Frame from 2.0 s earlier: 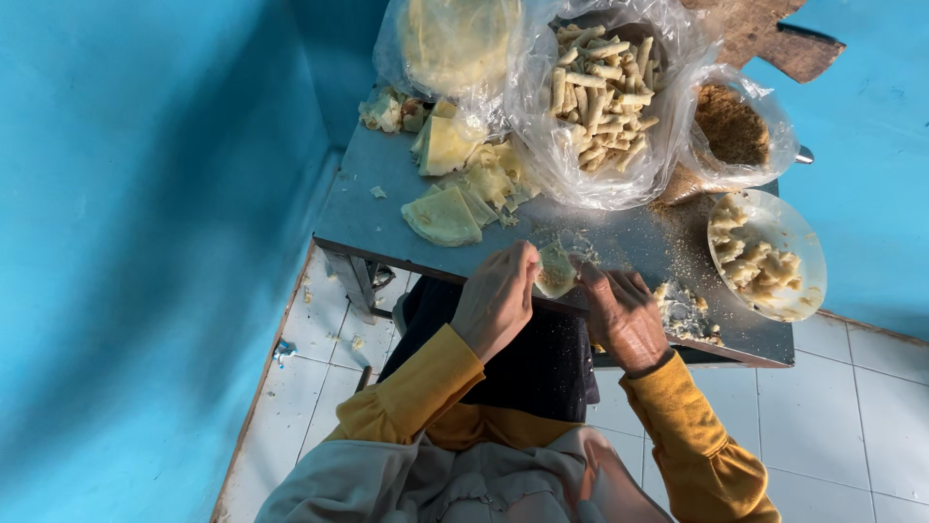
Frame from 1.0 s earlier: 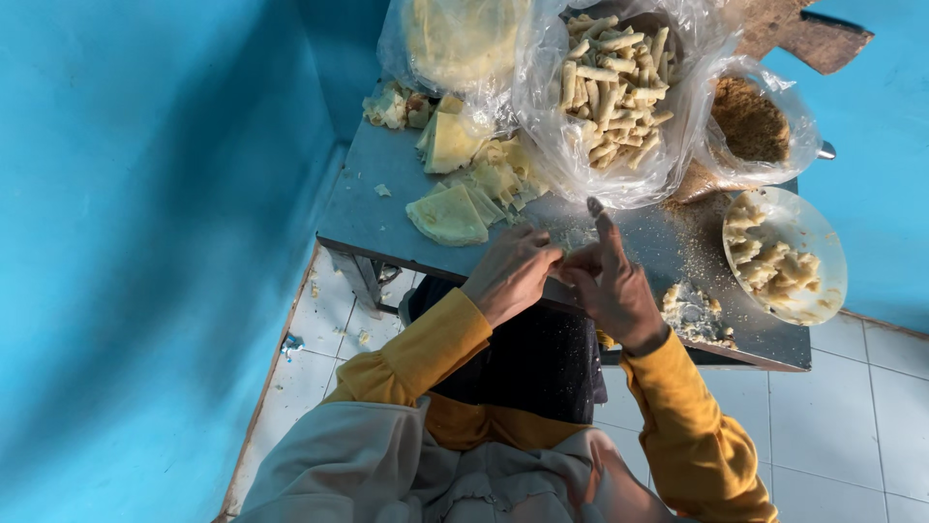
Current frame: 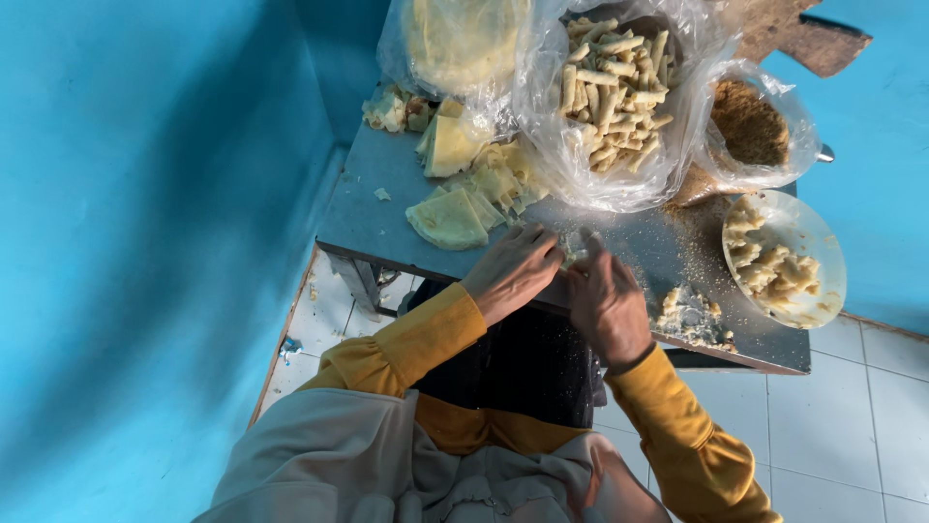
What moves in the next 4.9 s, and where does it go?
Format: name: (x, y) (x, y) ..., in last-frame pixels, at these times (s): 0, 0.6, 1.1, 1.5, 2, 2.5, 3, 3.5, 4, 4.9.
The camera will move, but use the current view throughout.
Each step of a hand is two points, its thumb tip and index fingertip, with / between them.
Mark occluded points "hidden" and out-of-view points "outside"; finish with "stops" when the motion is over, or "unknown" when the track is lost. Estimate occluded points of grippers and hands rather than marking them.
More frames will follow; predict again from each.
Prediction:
thin pastry wrapper: hidden hidden hidden (456, 220) (450, 196) (521, 197) (557, 266) (538, 247) (564, 246) (558, 282)
left hand: (543, 268)/(546, 258) (547, 281)/(544, 257) (481, 231)/(483, 186) (420, 213)/(419, 180) (447, 207)/(420, 167) (435, 209)/(430, 177) (552, 288)/(535, 222) (544, 246)/(542, 239) (565, 231)/(564, 220) (517, 291)/(541, 278)
right hand: (579, 262)/(592, 224) (577, 271)/(586, 243) (573, 249)/(588, 203) (607, 148)/(585, 85) (469, 215)/(470, 180) (551, 194)/(555, 173) (577, 240)/(584, 204) (584, 249)/(590, 211) (585, 251)/(603, 202) (731, 352)/(686, 314)

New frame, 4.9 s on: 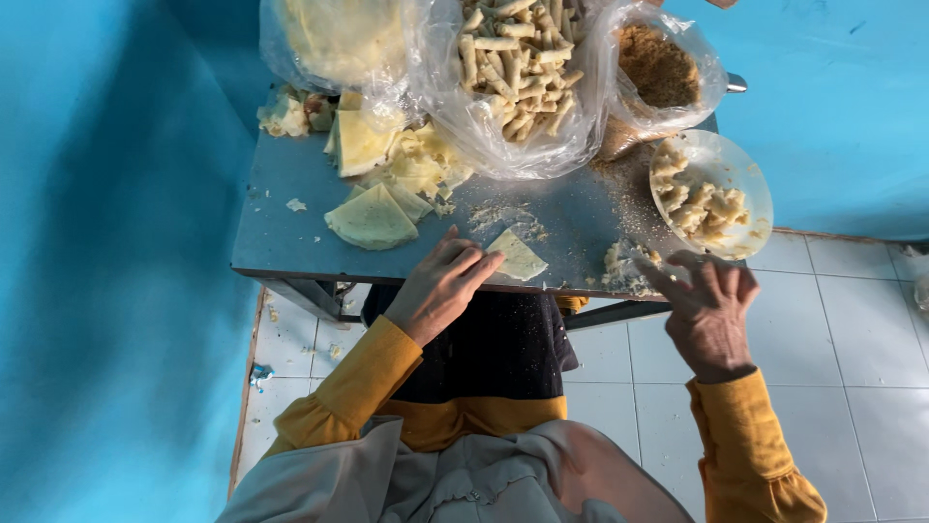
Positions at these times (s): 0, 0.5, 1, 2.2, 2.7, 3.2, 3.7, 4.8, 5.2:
left hand: (476, 272)/(497, 255) (481, 272)/(497, 259) (492, 268)/(504, 256) (485, 282)/(508, 261) (485, 287)/(505, 268) (495, 280)/(504, 270) (490, 272)/(495, 269) (510, 289)/(511, 276) (508, 262)/(507, 247)
right hand: (686, 289)/(639, 262) (664, 277)/(645, 265) (525, 249)/(519, 227) (645, 92)/(640, 48) (641, 100)/(627, 60) (581, 207)/(569, 166) (554, 283)/(554, 256) (537, 292)/(556, 228) (524, 262)/(523, 195)

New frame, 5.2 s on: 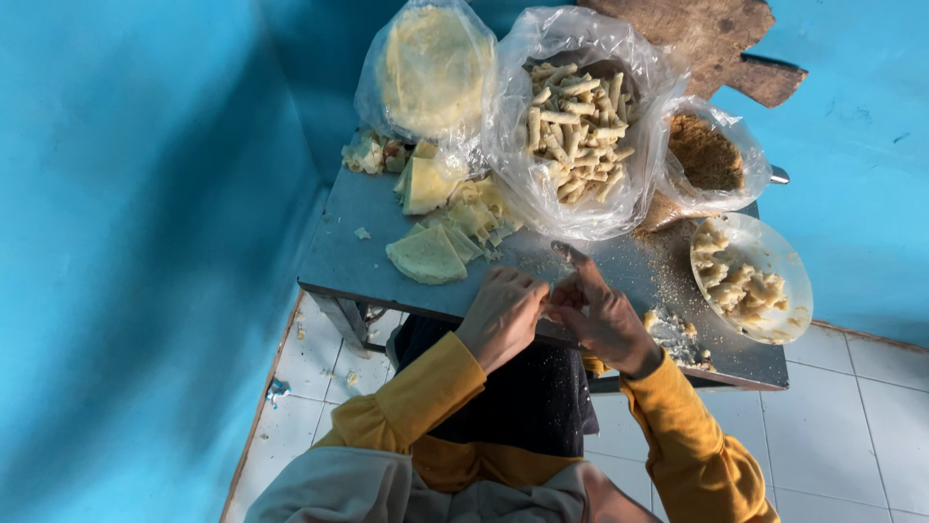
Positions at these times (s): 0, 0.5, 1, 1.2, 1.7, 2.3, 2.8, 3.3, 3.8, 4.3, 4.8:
thin pastry wrapper: hidden hidden hidden hidden hidden hidden hidden (430, 247) (473, 223) (531, 293) (537, 308)
left hand: (538, 311)/(539, 297) (532, 310)/(536, 302) (534, 320)/(536, 305) (536, 298)/(538, 296) (531, 318)/(533, 301) (558, 320)/(543, 279) (452, 257)/(456, 218) (402, 241)/(411, 214) (424, 246)/(418, 212) (523, 300)/(524, 288) (525, 305)/(528, 295)
right hand: (554, 312)/(561, 249) (558, 310)/(561, 252) (563, 309)/(569, 274) (566, 303)/(570, 257) (566, 312)/(571, 271) (599, 322)/(575, 269) (560, 266)/(577, 224) (444, 267)/(438, 225) (494, 236)/(500, 207) (545, 315)/(568, 270) (549, 323)/(571, 290)

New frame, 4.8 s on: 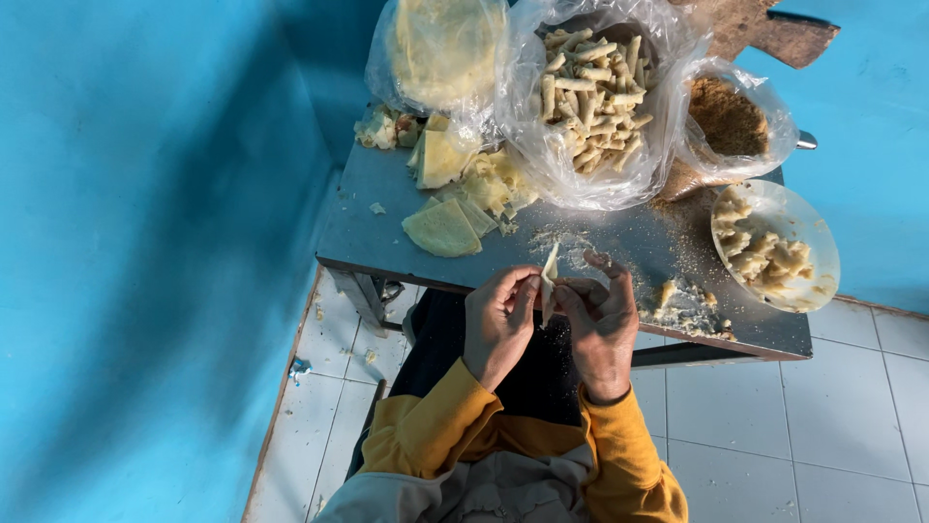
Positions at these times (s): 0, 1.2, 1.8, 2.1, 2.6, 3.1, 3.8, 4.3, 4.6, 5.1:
thin pastry wrapper: (550, 279) (561, 321) (558, 271) (569, 278) (568, 279) (572, 277) (569, 279) (567, 289) stops
thin pastry wrapper: hidden (543, 321) (454, 223) (453, 233) stops
left hand: (538, 276)/(540, 266) (549, 296)/(547, 289) (517, 273)/(526, 252) (540, 310)/(545, 297) (540, 309)/(553, 292) (545, 306)/(557, 293) (540, 312)/(553, 298) (537, 319)/(552, 303) (535, 322)/(548, 305) (537, 293)/(522, 285)
right hand: (562, 294)/(585, 260) (575, 321)/(590, 283) (567, 287)/(575, 253) (715, 307)/(689, 274) (707, 328)/(685, 296) (593, 290)/(566, 256) (733, 201)/(692, 187) (699, 167)/(669, 125) (700, 156)/(695, 122) (625, 227)/(629, 197)

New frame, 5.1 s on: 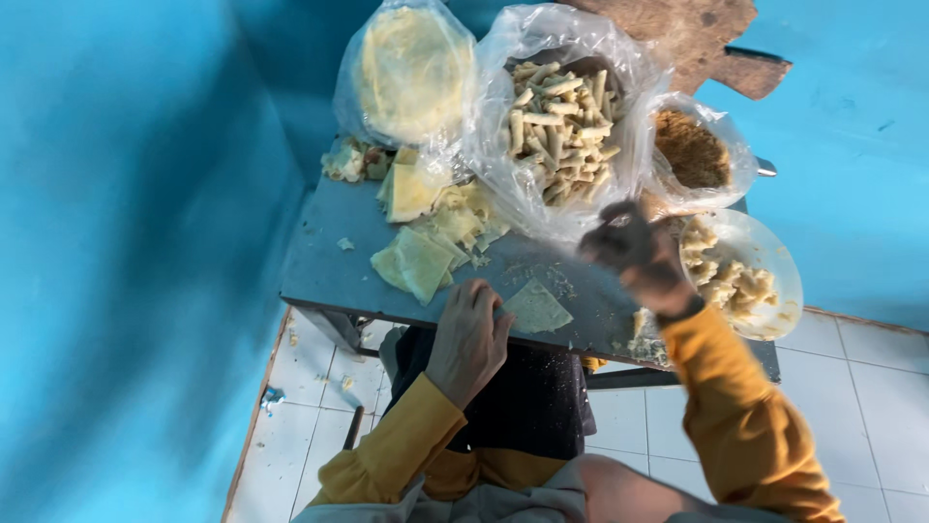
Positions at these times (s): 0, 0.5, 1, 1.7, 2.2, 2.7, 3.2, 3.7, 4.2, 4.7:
thin pastry wrapper: (536, 308) (536, 303) (545, 299) (537, 278) (539, 296) (539, 294) (538, 284) (537, 273) hidden hidden
thin pastry wrapper: (422, 263) (422, 263) (422, 263) (422, 263) (422, 263) (422, 263) (422, 263) (422, 263) (422, 263) (428, 239)
left hand: (511, 316)/(497, 307) (511, 305)/(503, 302) (517, 315)/(528, 297) (523, 308)/(526, 299) (527, 303)/(531, 292) (519, 295)/(523, 288) (519, 295)/(523, 274) (529, 272)/(512, 235) (407, 244)/(411, 214) (400, 249)/(401, 213)
right hand: (596, 249)/(599, 219) (585, 314)/(565, 301) (576, 307)/(578, 265) (541, 302)/(535, 258) (549, 291)/(547, 250) (550, 286)/(554, 246) (555, 291)/(556, 245) (574, 300)/(549, 243) (634, 154)/(635, 125) (451, 254)/(458, 217)

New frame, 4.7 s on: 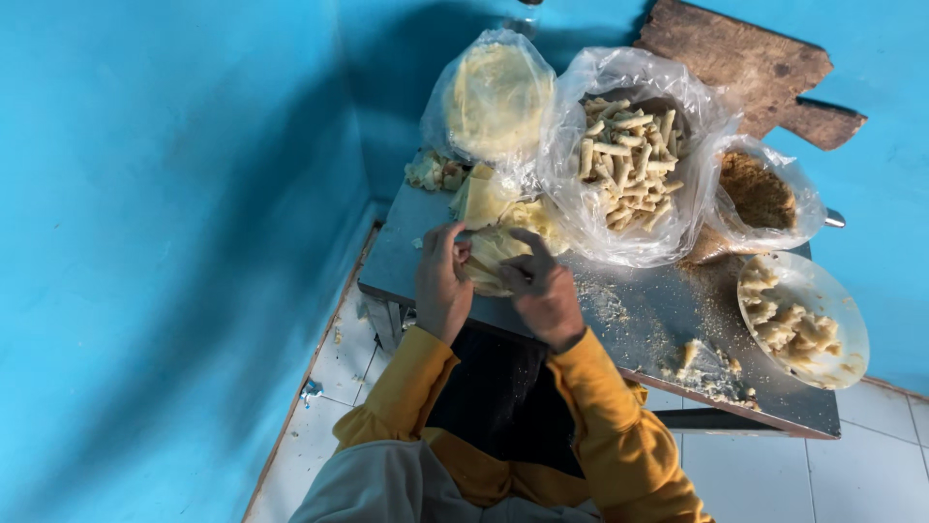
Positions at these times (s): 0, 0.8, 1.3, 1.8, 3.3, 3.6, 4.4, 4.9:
thin pastry wrapper: (491, 250) (578, 310) (572, 313) (573, 312) (586, 325) (587, 316) hidden hidden
small pastry wrapper piece: hidden hidden hidden hidden (591, 312) (657, 275) (607, 328) (601, 317)
left hand: (458, 259)/(465, 225) (569, 340)/(574, 328) (564, 353)/(576, 334) (561, 358)/(574, 337) (559, 357)/(572, 332) (562, 351)/(579, 327) (610, 345)/(599, 303) (592, 303)/(600, 292)
right hand: (505, 270)/(516, 236) (602, 329)/(603, 294) (590, 324)/(592, 297) (586, 323)/(595, 295) (618, 304)/(622, 272) (678, 264)/(695, 235) (625, 308)/(614, 274) (625, 323)/(627, 272)

